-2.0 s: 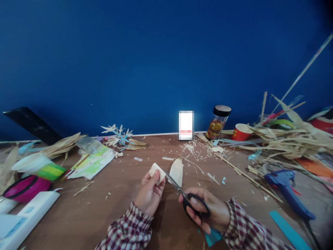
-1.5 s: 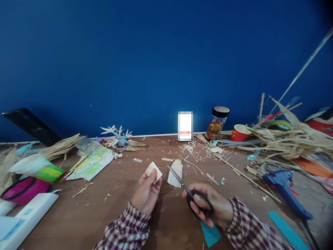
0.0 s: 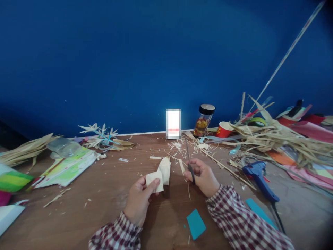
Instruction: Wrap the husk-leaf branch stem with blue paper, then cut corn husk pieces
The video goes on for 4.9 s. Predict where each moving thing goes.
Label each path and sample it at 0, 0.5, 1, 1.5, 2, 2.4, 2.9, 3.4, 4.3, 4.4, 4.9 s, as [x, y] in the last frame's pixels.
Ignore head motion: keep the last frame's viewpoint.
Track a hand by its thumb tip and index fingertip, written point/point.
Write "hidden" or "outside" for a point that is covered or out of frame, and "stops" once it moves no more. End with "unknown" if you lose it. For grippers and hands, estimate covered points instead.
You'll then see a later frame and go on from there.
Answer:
black-handled scissors: [190, 167] [178, 175] [178, 185] [177, 181] [177, 181] [177, 181] [177, 181] [177, 181] [178, 184] [176, 182] [174, 181]
small square corn husk piece: [155, 181] [143, 175] [151, 177] [169, 190] [170, 178] [169, 178] [169, 179] [168, 186] [165, 195] [161, 188] [141, 171]
thin corn husk strip: [182, 166] [188, 164] stops
left hand: [160, 179]/[158, 176] [147, 174]/[145, 171] [155, 178]/[154, 174] [171, 192]/[170, 177] [168, 188]/[167, 182] [167, 187]/[165, 186] [168, 186]/[165, 188] [171, 190]/[166, 178] [173, 197]/[170, 198] [168, 189]/[167, 188] [148, 172]/[145, 172]
right hand: [184, 173]/[186, 165] [185, 183]/[182, 169] [186, 196]/[178, 177] [175, 197]/[171, 194] [174, 184]/[174, 182] [175, 182]/[175, 182] [174, 182]/[176, 183] [174, 188]/[178, 177] [179, 181]/[179, 177] [179, 188]/[181, 183] [178, 188]/[179, 186]

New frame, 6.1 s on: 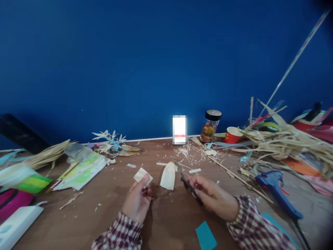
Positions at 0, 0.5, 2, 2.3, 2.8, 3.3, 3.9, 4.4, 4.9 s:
black-handled scissors: [190, 188] [175, 198] [174, 209] [174, 208] [176, 205] [178, 205] [179, 205] [182, 198] [194, 179]
small square corn husk piece: [143, 177] [146, 177] [150, 178] [149, 178] [149, 178] [148, 178] [149, 178] [147, 177] [155, 179]
large tapered corn husk: [169, 176] [169, 176] [169, 176] [169, 176] [169, 176] [169, 176] [169, 176] [169, 176] [183, 177]
left hand: [147, 176]/[146, 177] [150, 178]/[149, 179] [153, 181]/[152, 179] [152, 181]/[151, 179] [153, 181]/[151, 180] [153, 180]/[151, 180] [152, 180]/[151, 180] [151, 179]/[150, 179] [156, 183]/[155, 181]
right hand: [193, 191]/[193, 192] [183, 218]/[174, 202] [192, 217]/[174, 220] [192, 217]/[175, 219] [194, 214]/[176, 216] [191, 211]/[176, 213] [189, 208]/[178, 213] [189, 204]/[180, 203] [201, 188]/[195, 172]

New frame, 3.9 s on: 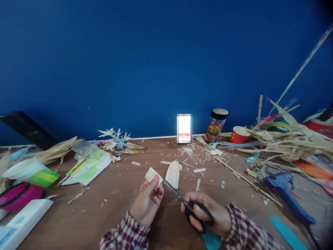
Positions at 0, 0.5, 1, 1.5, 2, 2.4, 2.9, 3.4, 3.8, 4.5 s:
black-handled scissors: [187, 205] [190, 197] [199, 178] [195, 187] [189, 184] stops
small square corn husk piece: [153, 176] [152, 176] [159, 178] [162, 180] [176, 193] [174, 192] [179, 196] [182, 187] stops
large tapered corn husk: [173, 174] [173, 174] [188, 176] [180, 175] stops
thin corn husk strip: hidden hidden hidden hidden hidden [191, 168] [206, 162] stops
left hand: [157, 178]/[156, 178] [156, 177]/[155, 177] [160, 182]/[159, 179] [165, 182]/[164, 180] [182, 196]/[181, 193] [180, 193]/[179, 189] [182, 199]/[183, 200] [183, 201]/[178, 181] [180, 196]/[180, 195] [179, 193]/[176, 193]
right hand: [195, 208]/[183, 212] [195, 204]/[185, 202] [206, 188]/[200, 171] [204, 203]/[200, 193] [185, 199]/[186, 198] [198, 178]/[197, 182] [191, 197]/[185, 180] [187, 192]/[187, 190] [187, 195]/[185, 192] [186, 191]/[187, 191]

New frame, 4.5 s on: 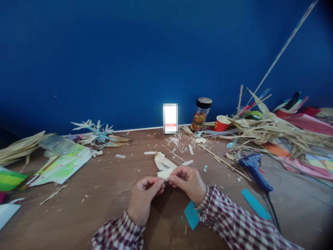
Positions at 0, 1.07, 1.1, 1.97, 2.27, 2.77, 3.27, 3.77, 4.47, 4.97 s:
black-handled scissors: [172, 169] [172, 169] [172, 169] [178, 173] [178, 173] [177, 166] [165, 183] [163, 190] [165, 193] [166, 192]
small square corn husk piece: [166, 174] [167, 182] [167, 182] [147, 171] [141, 169] stops
left hand: [163, 180]/[161, 180] [170, 187]/[167, 177] [170, 188]/[167, 178] [153, 171]/[151, 171] [144, 167]/[143, 165] [140, 165]/[136, 168] [141, 167]/[139, 167] [140, 166]/[137, 170] stops
right hand: [169, 178]/[172, 178] [173, 173]/[178, 168] [172, 174]/[178, 169] [181, 180]/[182, 175] [187, 181]/[186, 179] [185, 172]/[185, 175] [169, 196]/[166, 173] [170, 200]/[161, 192] [175, 195]/[163, 197] [178, 195]/[164, 197]

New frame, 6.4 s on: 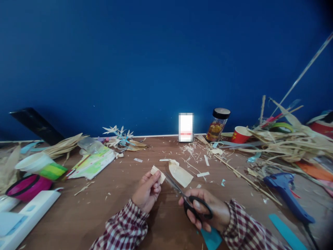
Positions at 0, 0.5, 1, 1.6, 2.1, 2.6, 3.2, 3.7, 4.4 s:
black-handled scissors: [186, 199] [186, 198] [187, 198] [186, 194] [179, 209] [178, 219] stops
small square corn husk piece: [158, 174] [157, 174] [157, 174] [148, 167] [156, 171] [172, 186] [168, 185] [169, 183] [163, 174]
thin corn husk strip: hidden hidden hidden hidden hidden hidden [198, 195] [199, 167] [198, 168]
left hand: [161, 173]/[157, 175] [161, 172]/[157, 176] [161, 172]/[157, 176] [149, 167]/[148, 166] [158, 171]/[152, 172] [174, 184]/[171, 187] [172, 182]/[167, 186] [171, 182]/[168, 184] [166, 177]/[164, 172]
right hand: [193, 202]/[181, 203] [191, 200]/[182, 204] [191, 200]/[183, 204] [193, 207]/[186, 192] [192, 229]/[180, 204] [185, 199]/[185, 188] [195, 180]/[197, 187] [203, 171]/[202, 176] [189, 217]/[188, 205]

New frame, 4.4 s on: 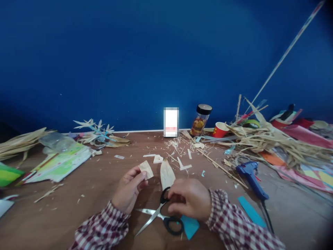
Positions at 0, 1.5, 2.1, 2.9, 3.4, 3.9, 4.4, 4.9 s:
small square corn husk piece: [146, 170] [165, 182] [164, 182] [168, 182] [166, 183] stops
left hand: [148, 172]/[147, 167] [161, 185]/[163, 183] [161, 184]/[159, 187] [163, 182]/[159, 174] [165, 187]/[160, 176] [166, 187]/[163, 178] [167, 190]/[166, 187] [165, 188]/[162, 191]
right hand: [169, 210]/[169, 198] [169, 183]/[169, 184] [168, 182]/[171, 182] [169, 180]/[178, 176] [170, 180]/[177, 176] [170, 180]/[177, 176] [168, 184]/[174, 179] [166, 190]/[170, 180]

